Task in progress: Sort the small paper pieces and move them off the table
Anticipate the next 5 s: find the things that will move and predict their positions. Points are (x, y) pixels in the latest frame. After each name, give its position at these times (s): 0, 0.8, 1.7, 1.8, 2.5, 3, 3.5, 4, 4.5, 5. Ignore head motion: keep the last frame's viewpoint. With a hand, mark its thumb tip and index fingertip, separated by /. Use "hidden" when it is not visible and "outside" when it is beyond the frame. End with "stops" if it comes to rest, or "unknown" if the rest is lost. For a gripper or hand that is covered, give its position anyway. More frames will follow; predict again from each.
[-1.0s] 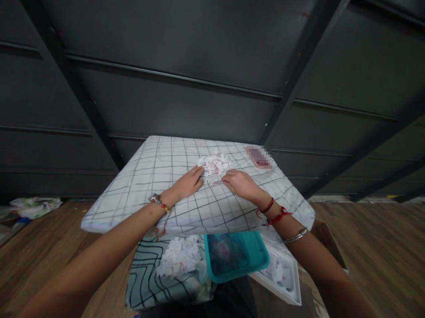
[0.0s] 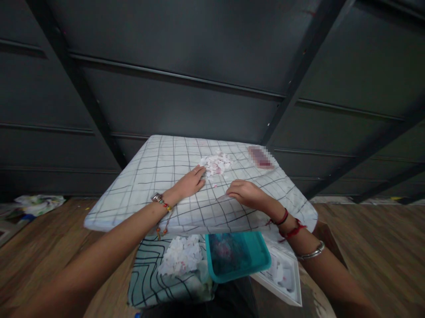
small translucent pink plastic scraper: (222, 196) (237, 216) (219, 184) (220, 186) (222, 191) (229, 185) (232, 194) (234, 207) (235, 211) (238, 208)
right hand: (227, 194)/(226, 197) (245, 215)/(244, 219) (225, 183)/(226, 186) (227, 184)/(227, 188) (231, 190)/(232, 193) (237, 185)/(236, 188) (238, 192)/(239, 197) (242, 204)/(243, 210) (244, 209)/(244, 213) (242, 211)/(242, 214)

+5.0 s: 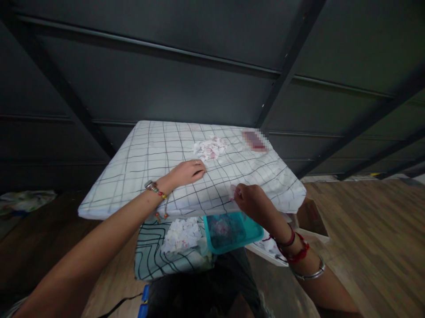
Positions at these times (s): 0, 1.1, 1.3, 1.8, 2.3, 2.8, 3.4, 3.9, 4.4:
small translucent pink plastic scraper: (233, 190) (201, 185) (203, 179) (210, 178) (218, 151) (217, 155) (224, 157) (218, 157) (211, 163)
left hand: (204, 172)/(206, 175) (179, 170)/(183, 171) (180, 170)/(183, 171) (177, 173)/(183, 173) (186, 159)/(187, 160) (197, 154)/(201, 155) (197, 157)/(201, 159) stops
right hand: (237, 192)/(237, 195) (210, 186)/(210, 188) (212, 181)/(212, 183) (215, 181)/(214, 181) (223, 153)/(221, 154) (223, 155)/(222, 159) (230, 156)/(232, 160) (223, 156)/(225, 161) (218, 160)/(220, 164)

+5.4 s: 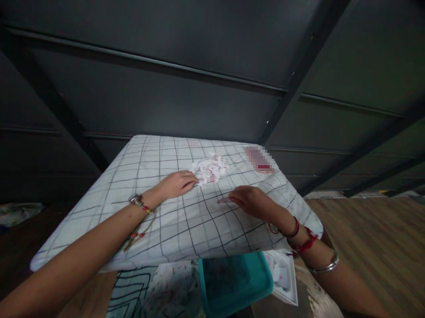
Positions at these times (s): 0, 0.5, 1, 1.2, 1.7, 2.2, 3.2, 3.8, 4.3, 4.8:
small translucent pink plastic scraper: (224, 201) (218, 198) (228, 205) (209, 215) (211, 218) (214, 214) (225, 214) (239, 237) (210, 222) (183, 242)
left hand: (194, 184)/(199, 185) (198, 200)/(200, 189) (196, 228)/(195, 198) (189, 229)/(188, 198) (179, 227)/(179, 197) (190, 229)/(189, 199) (200, 234)/(200, 201) unknown
right hand: (232, 197)/(232, 202) (226, 198)/(226, 203) (232, 206)/(235, 209) (213, 216)/(216, 219) (220, 217)/(219, 221) (219, 216)/(221, 219) (235, 215)/(231, 218) (248, 240)/(243, 242) (216, 226)/(220, 228) (189, 243)/(194, 245)

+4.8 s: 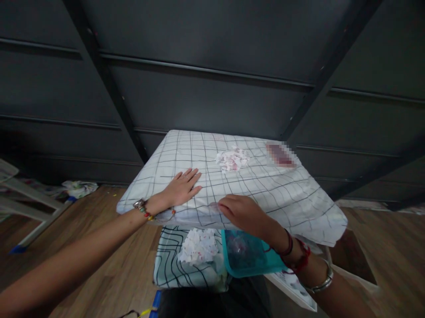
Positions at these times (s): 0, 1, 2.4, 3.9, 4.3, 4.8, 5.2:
small translucent pink plastic scraper: (214, 206) (235, 166) (233, 175) (241, 166) stops
left hand: (200, 187)/(201, 174) (215, 173)/(213, 163) stops
right hand: (219, 206)/(222, 211) (241, 164)/(240, 167) (237, 173)/(237, 177) (248, 166)/(248, 170) stops

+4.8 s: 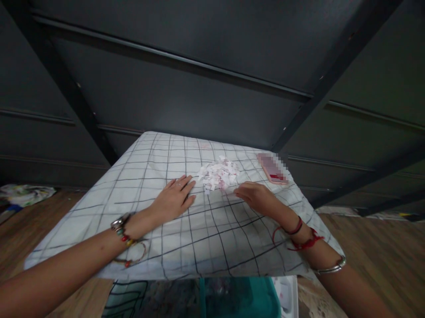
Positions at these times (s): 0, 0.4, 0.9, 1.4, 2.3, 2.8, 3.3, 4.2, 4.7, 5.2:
small translucent pink plastic scraper: (230, 193) (227, 193) (227, 196) (232, 191) (234, 195) (236, 189) (248, 200) (215, 235) (202, 234) (183, 247)
small pink paper piece: (223, 187) (223, 194) (222, 203) (222, 211) stops
left hand: (193, 196)/(194, 183) (193, 197)/(194, 183) (193, 196)/(195, 183) (193, 196)/(195, 183) (193, 196)/(194, 183) (193, 196)/(194, 183) (193, 196)/(195, 183) (177, 211)/(180, 193) (169, 214)/(174, 196) (168, 214)/(173, 197)
right hand: (236, 192)/(236, 196) (234, 192)/(235, 196) (234, 196)/(233, 199) (240, 193)/(238, 196) (243, 194)/(242, 199) (246, 190)/(245, 194) (259, 202)/(258, 206) (223, 240)/(227, 243) (208, 237)/(213, 238) (191, 250)/(197, 249)

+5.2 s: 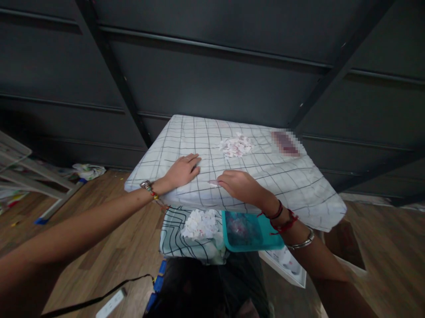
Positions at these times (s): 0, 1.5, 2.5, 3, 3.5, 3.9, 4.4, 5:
small translucent pink plastic scraper: (213, 183) (237, 152) (223, 161) (216, 159) (203, 164) (229, 163) (225, 179) (241, 181)
small white paper piece: hidden (228, 155) (222, 165) (214, 177) stops
left hand: (200, 168)/(202, 159) (217, 151)/(216, 152) (214, 149)/(216, 148) (202, 157)/(206, 151) (186, 159)/(190, 152) (185, 159)/(190, 154) (210, 165)/(214, 158) (223, 170)/(228, 164)
right hand: (219, 183)/(222, 187) (241, 152)/(242, 156) (230, 159)/(232, 164) (219, 159)/(221, 164) (207, 162)/(210, 166) (234, 163)/(234, 166) (234, 175)/(231, 177) (249, 177)/(247, 180)

